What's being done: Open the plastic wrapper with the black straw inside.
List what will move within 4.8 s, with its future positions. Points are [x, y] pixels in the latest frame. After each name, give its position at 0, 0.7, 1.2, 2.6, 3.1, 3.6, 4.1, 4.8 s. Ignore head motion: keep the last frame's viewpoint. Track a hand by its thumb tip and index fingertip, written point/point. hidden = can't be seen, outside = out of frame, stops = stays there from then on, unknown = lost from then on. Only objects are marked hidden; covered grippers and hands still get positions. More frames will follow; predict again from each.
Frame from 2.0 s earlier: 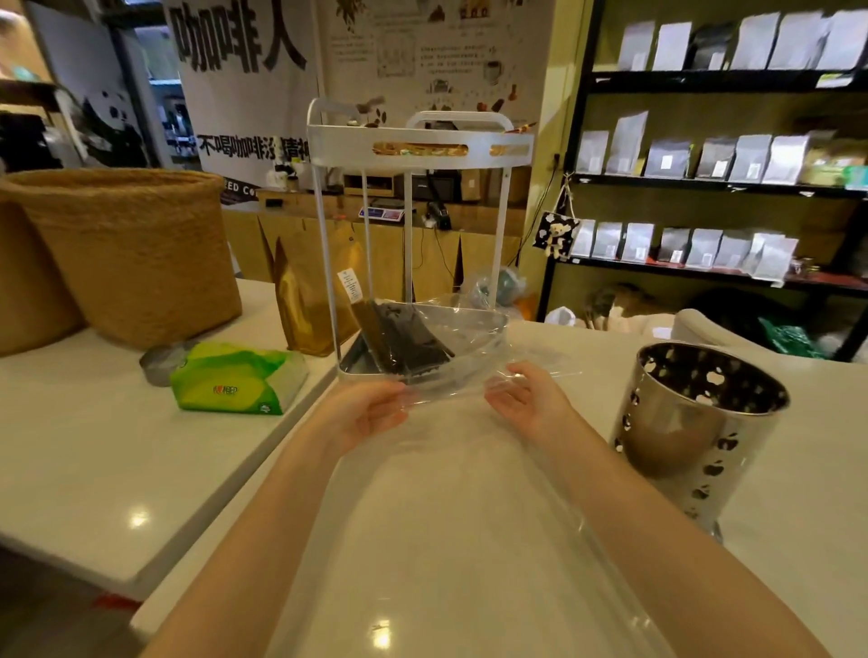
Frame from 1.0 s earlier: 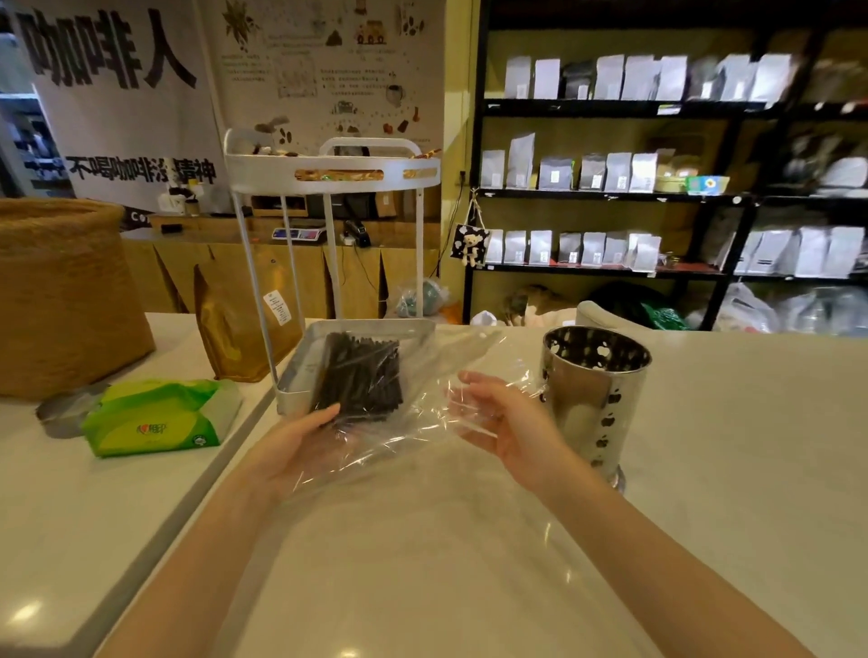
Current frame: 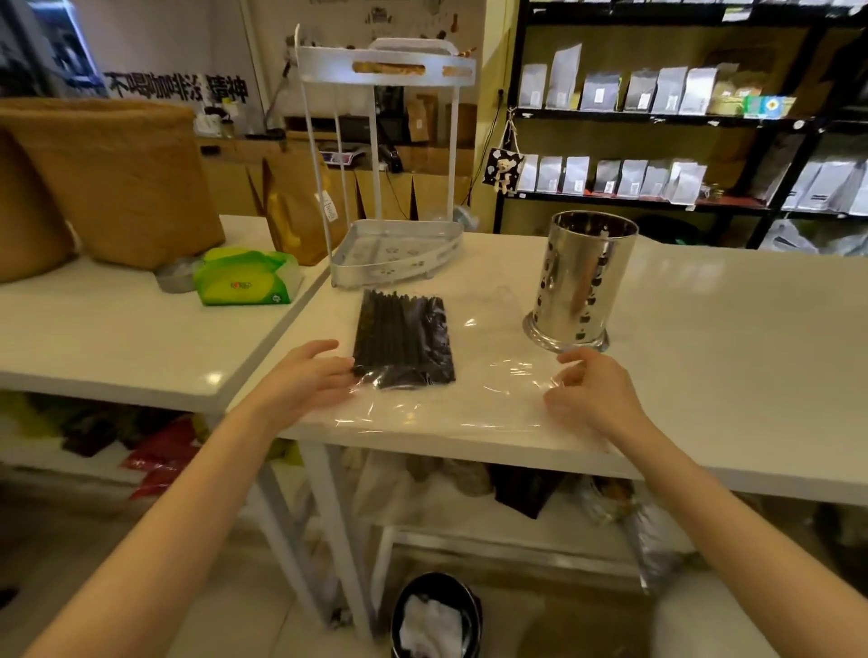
clear plastic wrapper: [454, 366] [432, 368] [438, 368] [428, 364] [441, 375] [440, 382] [439, 373] [434, 372]
left hand: [357, 362]/[344, 347] [343, 386]/[348, 365] [340, 384]/[343, 363] [420, 394]/[451, 387] [469, 373]/[494, 354] [466, 368]/[490, 355] [398, 401]/[388, 388] [382, 424]/[380, 418]
right hand: [547, 396]/[557, 360] [338, 395]/[339, 363] [338, 394]/[335, 386] [474, 395]/[457, 386] [472, 394]/[459, 380] [457, 407]/[455, 399] [454, 410]/[455, 399] [395, 423]/[394, 386]

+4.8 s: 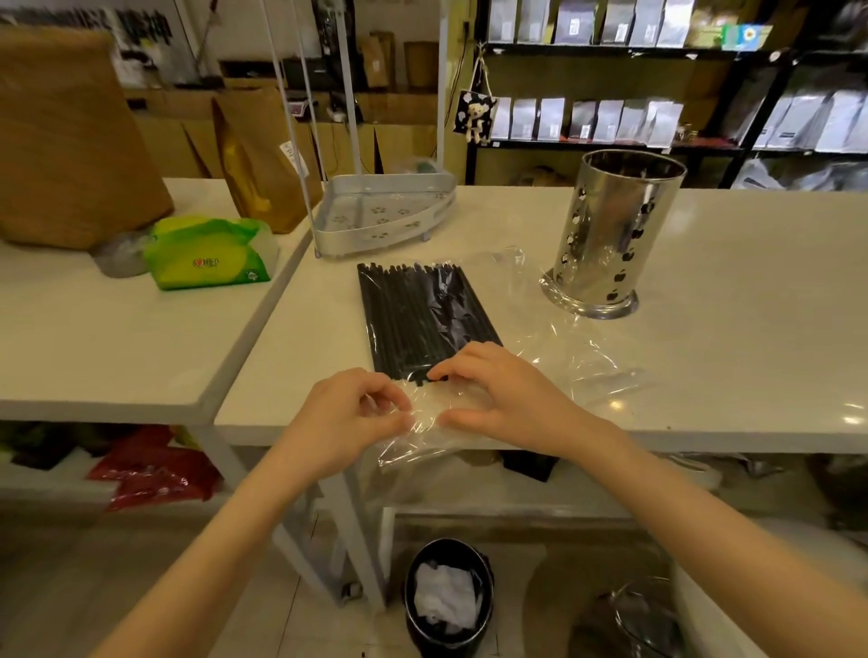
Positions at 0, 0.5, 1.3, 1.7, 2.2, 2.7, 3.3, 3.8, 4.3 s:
clear plastic wrapper: [475, 353] [476, 352] [483, 329] [509, 349] [513, 376] [525, 410] [534, 409] [498, 404] [511, 398]
bundle of black straws: [426, 319] [428, 321] [436, 308] [442, 310] [445, 315] [442, 319] stops
left hand: [416, 418]/[415, 412] [433, 422]/[431, 407] [521, 360]/[530, 325] [521, 357]/[530, 324] [527, 367]/[529, 329] [524, 359]/[538, 328] [523, 335]/[527, 301] [407, 324]/[385, 294] [410, 331]/[382, 296]
right hand: [431, 416]/[421, 371] [486, 389]/[483, 389] [559, 354]/[543, 343] [614, 392]/[583, 388] [623, 459]/[598, 445] [633, 505]/[603, 480] [637, 387]/[614, 378] [539, 304]/[559, 284] [508, 302]/[546, 318]

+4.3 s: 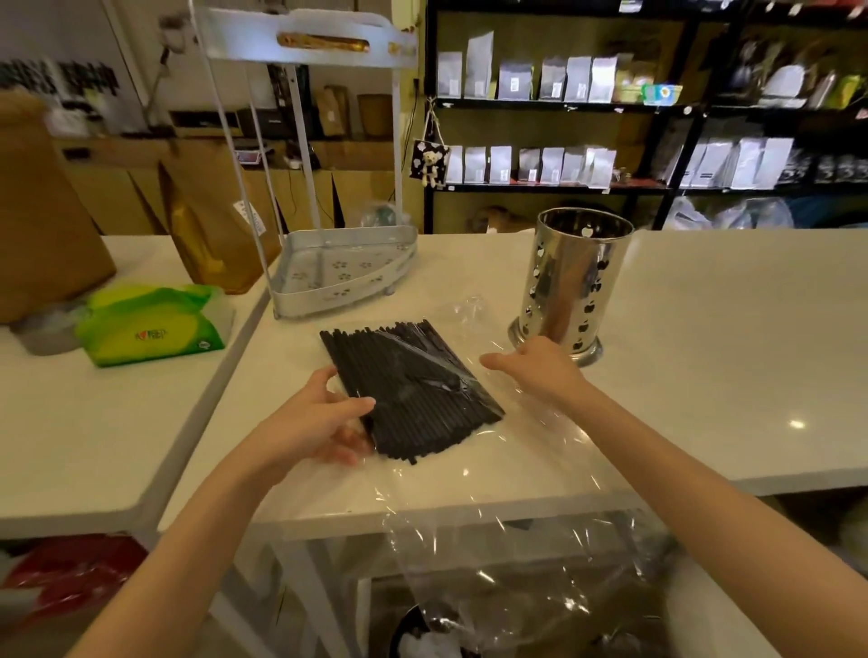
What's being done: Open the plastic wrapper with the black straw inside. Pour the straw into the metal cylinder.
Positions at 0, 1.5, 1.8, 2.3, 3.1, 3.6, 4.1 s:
clear plastic wrapper: [488, 461] [548, 360] [560, 360] [550, 280] [601, 112] [619, 82] [638, 58]
bundle of black straws: [411, 388] [424, 345] [433, 338] [448, 259] [542, 71] [551, 71] [565, 150]
left hand: [379, 400]/[347, 361] [413, 309]/[442, 322] [430, 305]/[448, 319] [452, 224]/[462, 240] [552, 58]/[545, 69] [554, 68]/[557, 72] [577, 63]/[559, 54]
right hand: [477, 358]/[516, 373] [511, 199]/[515, 212] [547, 183]/[551, 197] [599, 122]/[597, 148] outside outside outside

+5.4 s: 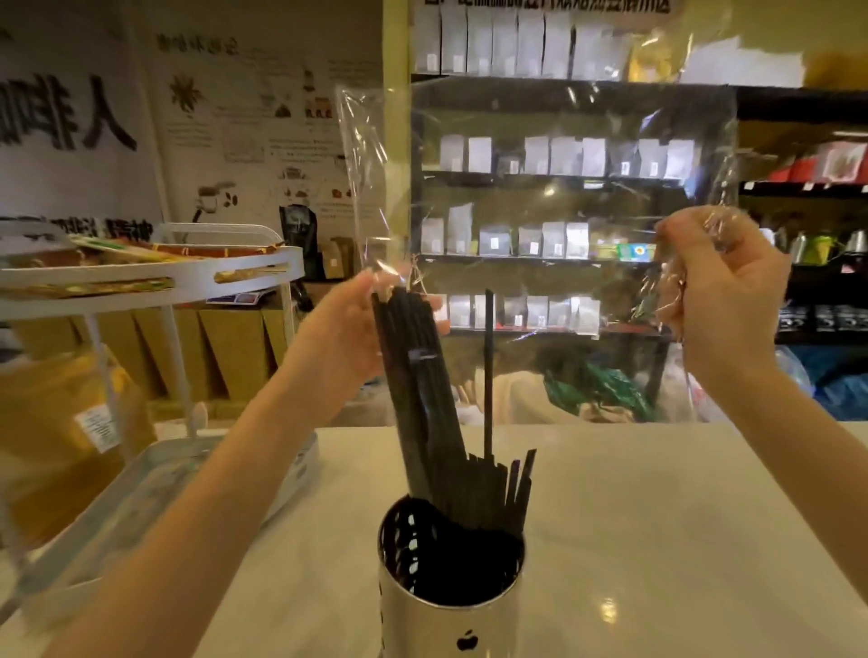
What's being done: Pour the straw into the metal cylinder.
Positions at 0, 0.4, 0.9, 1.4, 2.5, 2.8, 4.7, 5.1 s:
clear plastic wrapper: [542, 251] [545, 195] [554, 207] [527, 186] [538, 220] [547, 224] [517, 219] [508, 204]
bundle of black straws: [448, 454] [441, 467] [456, 522] stops
single black straw: [488, 380] [488, 380] [488, 380] [488, 380] [488, 380] [488, 380] [488, 380] [515, 360]
left hand: [396, 269]/[424, 277] [402, 258]/[431, 259] [377, 243]/[411, 233] [362, 282]/[460, 315] [397, 329]/[524, 405] [412, 335]/[535, 399] [499, 399]/[530, 394] unknown
right hand: [680, 207]/[675, 220] [688, 208]/[682, 227] [691, 216]/[685, 235] [685, 160]/[677, 178] [672, 149]/[658, 143] [677, 150]/[665, 147] [679, 98]/[676, 125] unknown

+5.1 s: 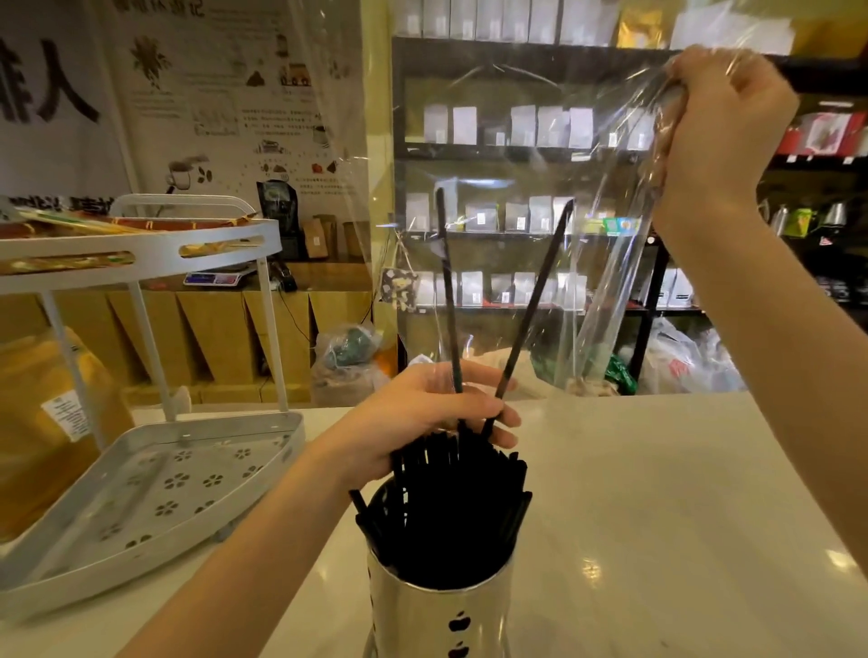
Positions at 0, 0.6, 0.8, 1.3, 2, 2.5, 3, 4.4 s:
clear plastic wrapper: [498, 163] [486, 132] [482, 122] [492, 128] [512, 140] [496, 145] [499, 111] [535, 137]
single black straw: [548, 318] [559, 291] [563, 282] [563, 288] [557, 280] [548, 290] [557, 256] [494, 228]

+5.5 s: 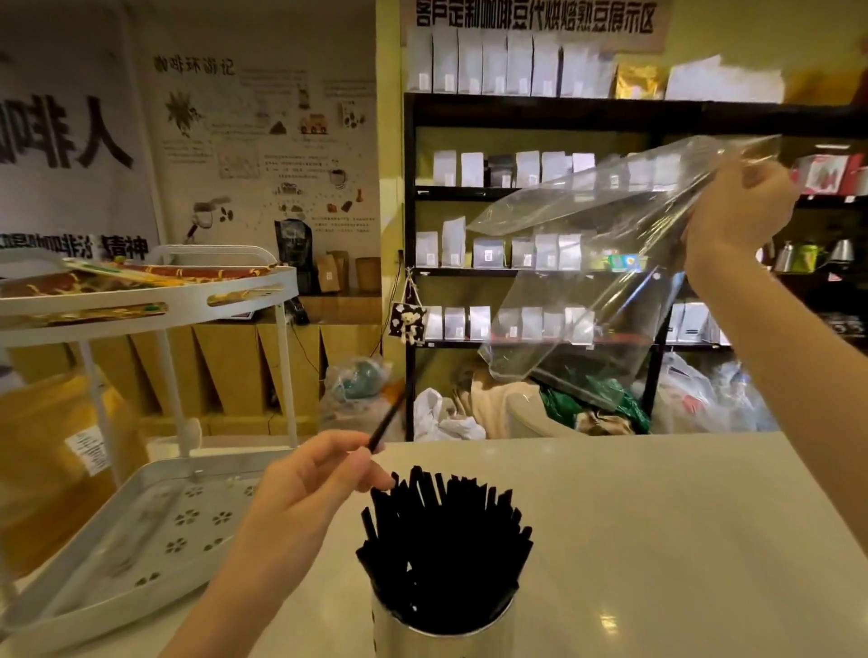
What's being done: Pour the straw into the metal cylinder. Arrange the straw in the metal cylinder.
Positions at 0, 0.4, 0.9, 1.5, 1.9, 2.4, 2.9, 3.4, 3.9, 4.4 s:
clear plastic wrapper: [604, 251] [590, 354] [646, 636] outside stops
single black straw: [406, 387] [431, 348] [446, 359] [489, 390] [482, 406] hidden hidden hidden hidden hidden
left hand: [368, 451]/[392, 447] [459, 468]/[457, 454] [471, 498]/[477, 486] [483, 525]/[486, 518] [483, 523]/[489, 519] [453, 493]/[469, 473] outside/[411, 460] [484, 632]/[496, 522] [501, 649]/[504, 522] [489, 652]/[488, 518]
right hand: [743, 161]/[724, 172] [650, 328]/[655, 332] [657, 511]/[664, 524] [511, 420]/[485, 375] [477, 377]/[485, 284] [465, 501]/[447, 483] outside/[469, 451] [451, 614]/[430, 532] [461, 620]/[429, 499] [505, 572]/[483, 487]

